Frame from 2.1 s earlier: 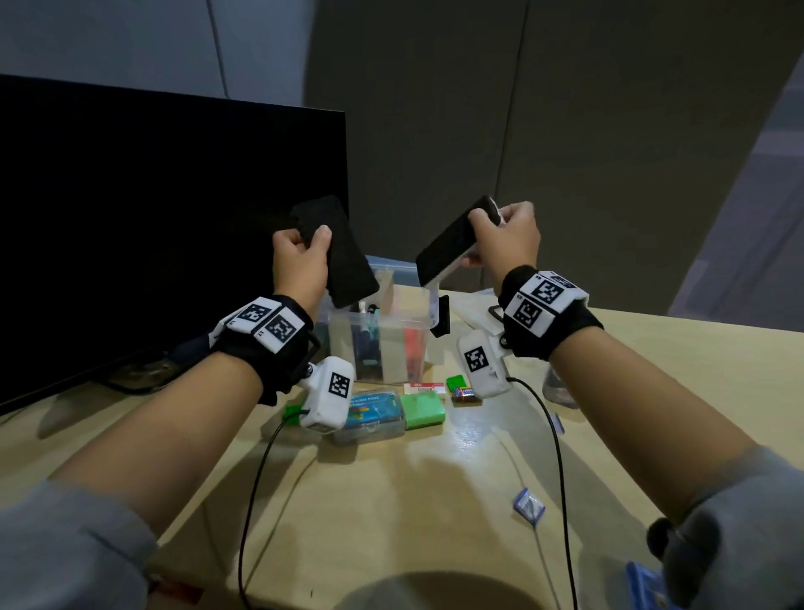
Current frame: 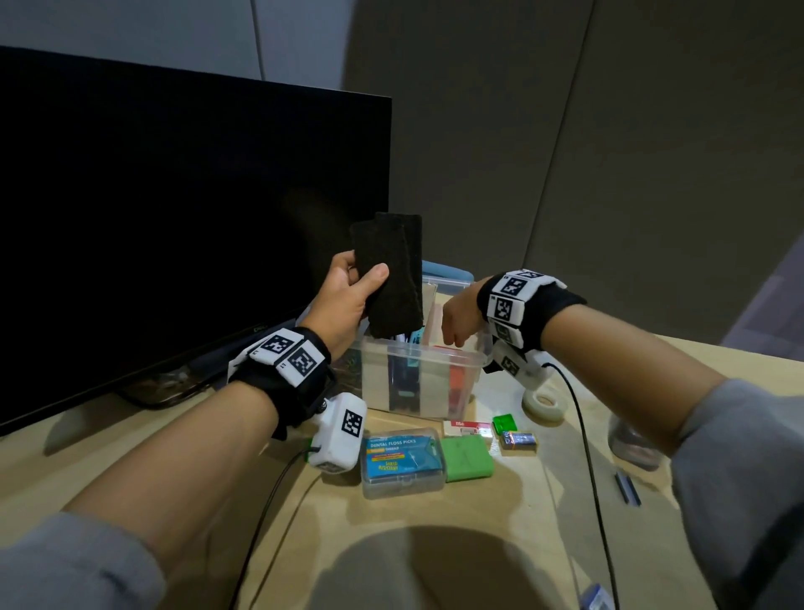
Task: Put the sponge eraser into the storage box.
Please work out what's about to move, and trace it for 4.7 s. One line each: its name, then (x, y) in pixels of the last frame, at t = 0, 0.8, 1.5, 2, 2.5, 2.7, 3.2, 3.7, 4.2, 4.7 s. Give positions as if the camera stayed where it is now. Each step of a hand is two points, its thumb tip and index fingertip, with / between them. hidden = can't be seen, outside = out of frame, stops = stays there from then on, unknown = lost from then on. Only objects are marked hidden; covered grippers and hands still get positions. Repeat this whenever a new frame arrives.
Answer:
right hand: (456, 337)/(452, 335) (461, 347)/(445, 344) (468, 340)/(448, 347) (472, 331)/(449, 350) (441, 391)/(449, 372) (448, 372)/(445, 357) (450, 373)/(441, 350) (433, 348)/(437, 343) (431, 345)/(441, 345) (447, 352)/(453, 350)

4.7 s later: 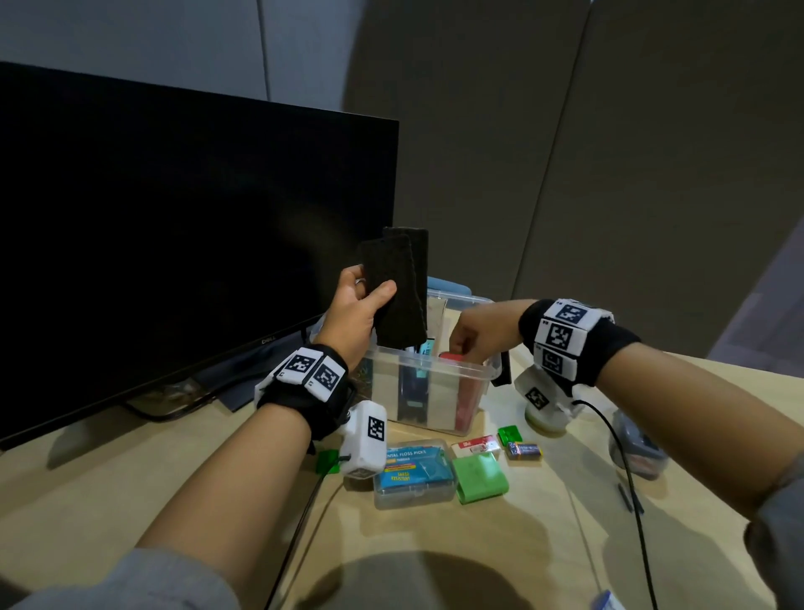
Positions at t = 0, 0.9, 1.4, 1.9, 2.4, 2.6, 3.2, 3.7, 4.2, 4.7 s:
phone in orange and purple case: (421, 272) (423, 273) (426, 272) (426, 267) (434, 276) (435, 276) (449, 289) (481, 270) (491, 278) (462, 333)
red phone: (466, 390) (459, 340) stops
left hand: (389, 283)/(376, 266) (389, 283)/(377, 266) (392, 285)/(380, 269) (398, 288)/(380, 265) (393, 278)/(392, 263) (393, 278)/(394, 262) (390, 277)/(394, 266) (377, 271)/(376, 257) (380, 272)/(378, 259) (384, 274)/(382, 261)
right hand: (455, 365)/(460, 363) (462, 321)/(473, 308) (465, 308)/(475, 307) (425, 258)/(413, 225) (434, 273)/(397, 231) (439, 277)/(399, 223) (445, 264)/(442, 252) (483, 230)/(489, 222) (489, 237)/(509, 240) (463, 315)/(477, 308)

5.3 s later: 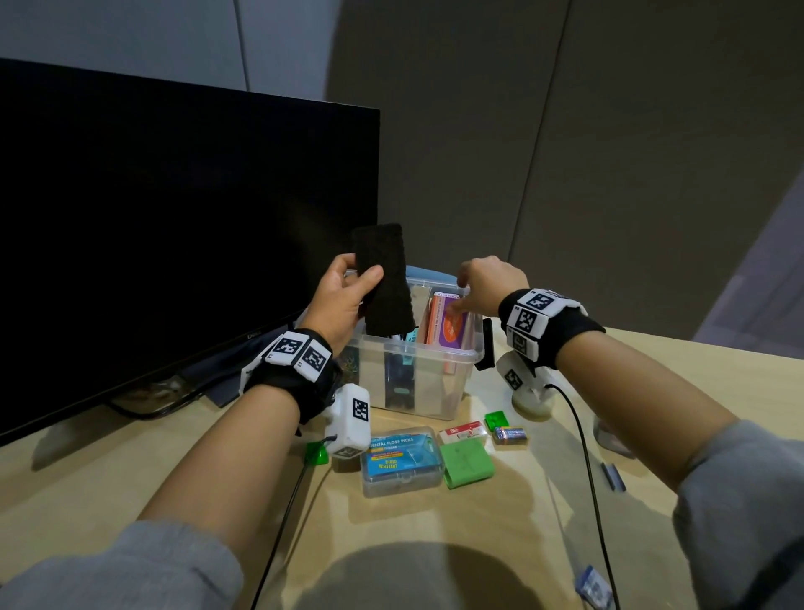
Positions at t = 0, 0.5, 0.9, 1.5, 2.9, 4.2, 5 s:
blue-backed phone: (384, 280) (387, 279) (395, 288) (435, 250) (443, 323) (443, 312) (443, 312)
staple strips: (613, 477) (613, 477) (613, 477) (613, 477) (613, 477) hidden (442, 451)
left hand: (377, 268)/(373, 259) (380, 268)/(378, 259) (385, 267)/(396, 255) (388, 270)/(399, 258) (437, 346)/(426, 322) (419, 464)/(423, 410) (393, 410)/(401, 402)
right hand: (445, 305)/(459, 285) (443, 263)/(439, 249) (424, 265)/(372, 242) (438, 222)/(449, 187) (453, 302)/(442, 290) (605, 460)/(614, 439) (454, 446)/(437, 433)

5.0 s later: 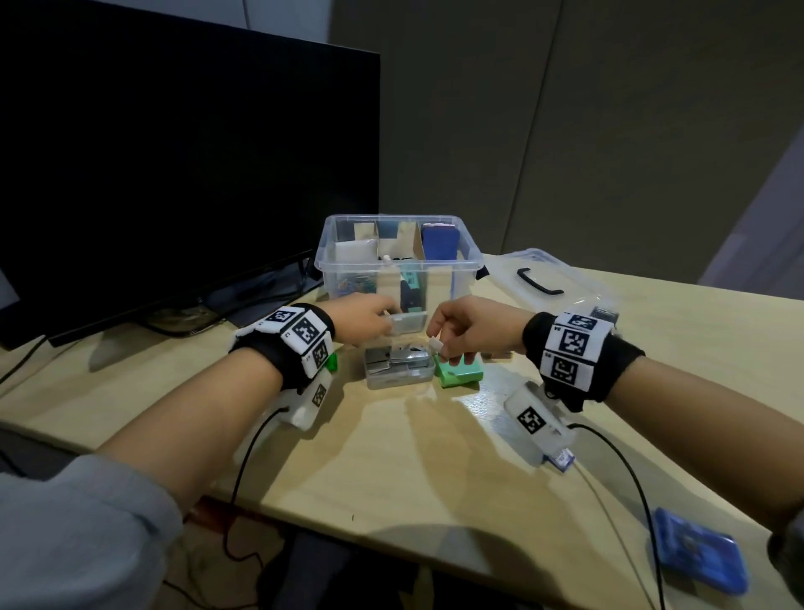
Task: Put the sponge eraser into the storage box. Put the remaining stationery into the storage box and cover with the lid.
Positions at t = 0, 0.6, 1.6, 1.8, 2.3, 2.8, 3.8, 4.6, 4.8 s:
staple strips: (435, 346) (412, 360) hidden hidden hidden hidden hidden hidden hidden
left hand: (393, 321)/(401, 319) (384, 317)/(397, 320) (381, 306)/(392, 316) (380, 308)/(391, 316) (380, 306)/(391, 315) (380, 308)/(393, 315) (384, 311)/(395, 319) (398, 320)/(402, 320) (401, 346)/(403, 334)
right hand: (445, 349)/(431, 339) (414, 351)/(414, 355) (404, 330)/(397, 332) (409, 329)/(399, 329) (410, 339)/(412, 340) (400, 342)/(395, 331) (383, 352)/(382, 357) (431, 303)/(424, 315) (440, 331)/(427, 320)

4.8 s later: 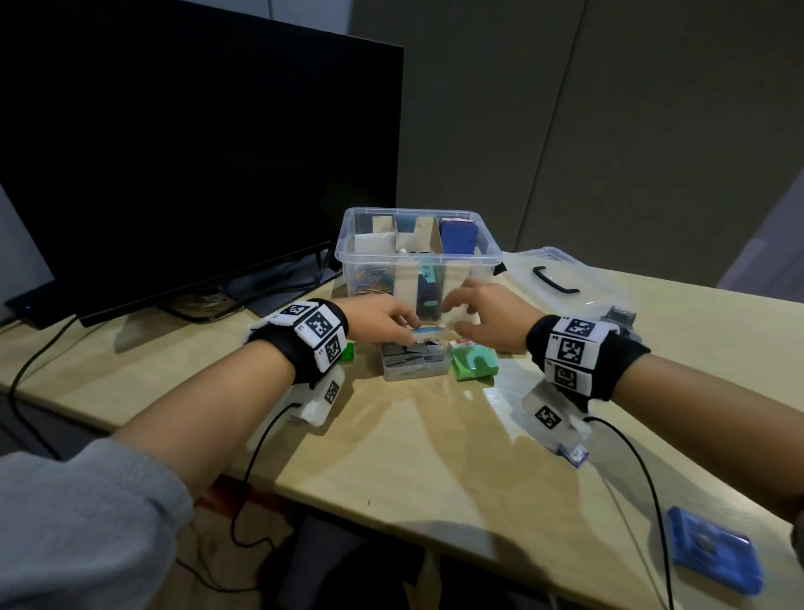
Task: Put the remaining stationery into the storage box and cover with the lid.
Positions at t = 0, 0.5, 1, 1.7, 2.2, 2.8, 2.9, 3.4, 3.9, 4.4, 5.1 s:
small clear case with blue label: (413, 356) (416, 355) (412, 346) (441, 220) (496, 209) (457, 236) (454, 237) (460, 236) (462, 246) (467, 271) (470, 297)
left hand: (418, 338)/(420, 326) (410, 371)/(417, 326) (405, 362)/(416, 321) (442, 227)/(427, 198) (399, 231)/(395, 217) (391, 231)/(385, 214) (390, 231)/(384, 215) (390, 231)/(385, 216) (388, 234)/(374, 224) (387, 233)/(369, 225) (388, 232)/(374, 219)
right hand: (457, 325)/(444, 314) (440, 356)/(428, 334) (424, 332)/(424, 322) (462, 211)/(451, 221) (522, 193)/(520, 194) (461, 220)/(447, 196) (462, 224)/(446, 201) (461, 219)/(442, 204) (460, 233)/(439, 221) (461, 245)/(443, 236) (475, 239)/(459, 249)

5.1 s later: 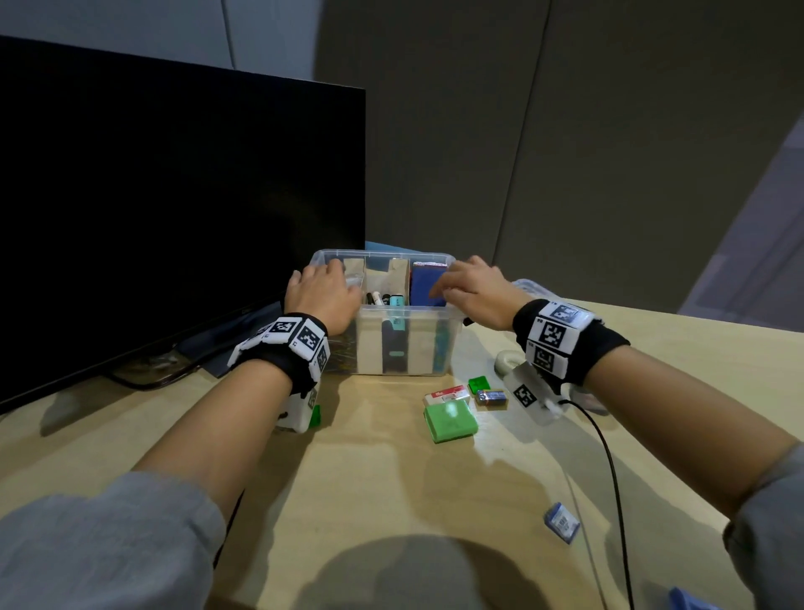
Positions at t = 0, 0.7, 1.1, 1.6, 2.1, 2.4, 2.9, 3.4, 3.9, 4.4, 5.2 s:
gray tape dispenser: (590, 400) (590, 400) (605, 399) (601, 402) (593, 325) (503, 256) (436, 278) (435, 287) (433, 292) (432, 297) (441, 307)
left hand: (354, 281)/(339, 266) (451, 292)/(438, 272) (449, 298)/(433, 297) (447, 299)/(435, 324) (445, 299)/(434, 321) (444, 305)/(433, 334) (445, 309)/(434, 325) (445, 309)/(434, 326) (443, 309)/(434, 327) (445, 307)/(437, 324) (446, 308)/(439, 312)
right hand: (445, 288)/(430, 297) (603, 351)/(602, 336) (567, 373)/(600, 377) (589, 390)/(597, 387) (587, 310)/(600, 329) (516, 269)/(507, 250) (458, 269)/(416, 264) (442, 283)/(414, 267) (437, 293)/(412, 273) (436, 304)/(419, 281) (454, 277)/(443, 279)

